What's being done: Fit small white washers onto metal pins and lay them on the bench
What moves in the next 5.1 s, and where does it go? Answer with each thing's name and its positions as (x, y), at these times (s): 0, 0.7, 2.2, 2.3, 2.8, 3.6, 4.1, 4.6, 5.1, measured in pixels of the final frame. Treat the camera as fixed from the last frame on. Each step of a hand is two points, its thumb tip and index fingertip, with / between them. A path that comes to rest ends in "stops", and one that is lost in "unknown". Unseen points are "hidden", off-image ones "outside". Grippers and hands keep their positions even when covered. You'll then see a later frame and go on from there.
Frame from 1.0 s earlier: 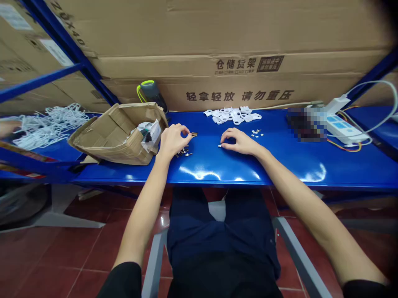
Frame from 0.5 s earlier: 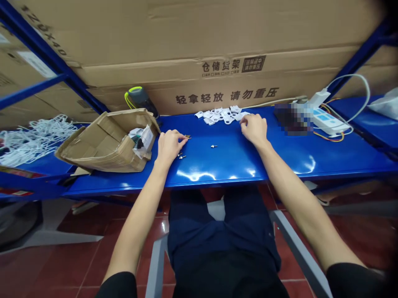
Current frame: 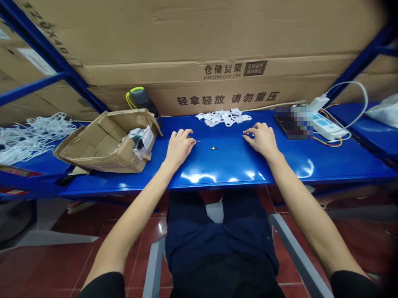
brass metal pin: (198, 142) (217, 135) (219, 133) (220, 132) (220, 131) (219, 131) (219, 131) (218, 135) (214, 145)
small white washer: hidden hidden hidden hidden (220, 131) (221, 131) (220, 131) (218, 135) (213, 145)
left hand: (195, 141)/(195, 144) (213, 134)/(215, 136) (217, 133)/(218, 134) (217, 131)/(218, 133) (219, 129)/(219, 132) (218, 129)/(218, 134) (217, 130)/(218, 134) (217, 133)/(218, 136) (183, 128)/(184, 128)
right hand: (246, 135)/(244, 135) (221, 132)/(217, 132) (221, 133)/(221, 133) (221, 132)/(222, 132) (220, 132)/(221, 132) (220, 130)/(221, 131) (219, 130)/(220, 131) (218, 135)/(219, 136) (214, 144)/(214, 145)

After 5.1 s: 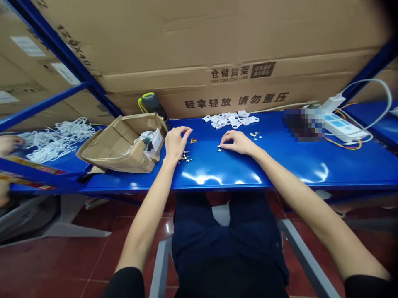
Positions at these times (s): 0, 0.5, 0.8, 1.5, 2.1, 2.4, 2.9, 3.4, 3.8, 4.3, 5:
brass metal pin: hidden hidden (195, 142) (221, 134) stops
left hand: (190, 130)/(190, 130) (191, 142)/(191, 142) (194, 143)/(194, 146) (219, 136)/(219, 136) (221, 136)/(223, 136) stops
right hand: (220, 146)/(220, 147) (220, 146)/(219, 147) (243, 126)/(240, 128) (252, 133)/(250, 134) (227, 135)/(227, 134) (226, 136)/(228, 134) (224, 136)/(227, 135) (226, 136)/(226, 136) (227, 134)/(227, 134) (228, 133)/(226, 134) (228, 134)/(222, 137)

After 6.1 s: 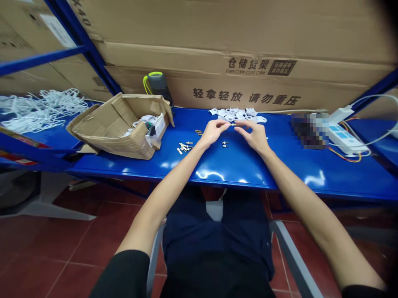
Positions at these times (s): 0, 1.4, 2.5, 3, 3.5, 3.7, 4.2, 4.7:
brass metal pin: (232, 125) (224, 139) stops
brass metal pin: hidden (200, 133) (220, 124) (231, 128) stops
small white washer: (233, 125) (223, 139) stops
left hand: (231, 124)/(230, 126) (201, 133)/(199, 133) (218, 123)/(218, 126) (227, 127)/(228, 129) stops
right hand: (234, 128)/(233, 124) (227, 136)/(225, 136) (257, 132)/(255, 133) (237, 129)/(235, 127) (235, 133)/(232, 130) (235, 133)/(231, 131) (234, 132)/(229, 131) (233, 131)/(228, 129)

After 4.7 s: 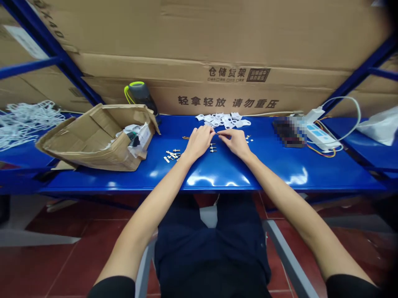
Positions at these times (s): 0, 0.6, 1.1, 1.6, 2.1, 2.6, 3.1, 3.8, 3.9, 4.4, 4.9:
brass metal pin: (216, 133) (216, 134) (216, 134) (217, 134) (217, 133) (216, 131) (217, 132) (215, 138) (213, 139) stops
small white washer: hidden hidden hidden hidden (219, 133) (217, 131) (217, 132) (214, 138) (211, 139) stops
left hand: (214, 132)/(213, 134) (214, 133)/(213, 135) (215, 133)/(214, 134) (217, 133)/(216, 134) (216, 132)/(216, 133) (214, 129)/(215, 133) (216, 131)/(215, 134) (209, 132)/(209, 133) (201, 129)/(202, 130) (199, 133)/(201, 131) (201, 143)/(204, 140)
right hand: (219, 136)/(215, 134) (220, 136)/(216, 137) (220, 136)/(216, 136) (221, 136)/(216, 136) (220, 133)/(218, 133) (218, 133)/(219, 130) (217, 134)/(219, 130) (216, 137)/(216, 138) (214, 139)/(214, 140) (212, 142)/(211, 142) (220, 142)/(215, 137)

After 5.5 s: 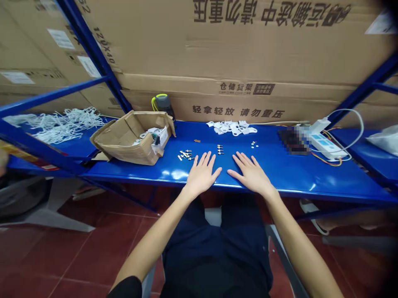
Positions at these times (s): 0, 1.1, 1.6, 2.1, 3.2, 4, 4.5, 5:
brass metal pin: hidden hidden hidden hidden (196, 140) (211, 144) (221, 143) (222, 144)
left hand: (221, 168)/(217, 155) (218, 164)/(214, 151) (196, 154)/(191, 139) (191, 147)/(188, 136) (190, 143)/(193, 140) (205, 146)/(210, 146) (220, 143)/(220, 141) (219, 144)/(220, 144)

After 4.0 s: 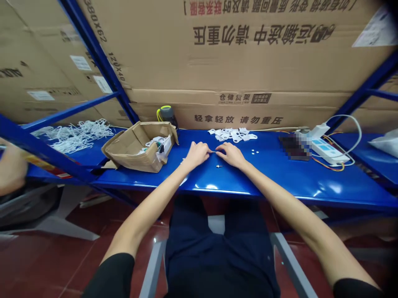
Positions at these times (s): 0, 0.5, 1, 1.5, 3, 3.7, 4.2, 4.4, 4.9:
brass metal pin: (213, 151) (222, 150) (223, 151) (224, 151) (225, 149) (225, 147) (225, 146) (225, 147) (224, 149)
small white washer: hidden hidden hidden (254, 152) (230, 148) (226, 147) (226, 146) (226, 147) (225, 149)
left hand: (207, 153)/(211, 153) (221, 150)/(221, 148) (221, 151)/(221, 151) (221, 151)/(221, 151) (221, 149)/(222, 150) (223, 147)/(224, 148) (223, 145)/(224, 147) (224, 146)/(225, 148) (223, 148)/(224, 149)
right hand: (218, 152)/(216, 151) (225, 150)/(225, 150) (227, 150)/(226, 150) (255, 155)/(253, 152) (230, 148)/(229, 147) (226, 148)/(225, 147) (225, 148)/(226, 146) (226, 147)/(227, 148) (225, 150)/(225, 152)

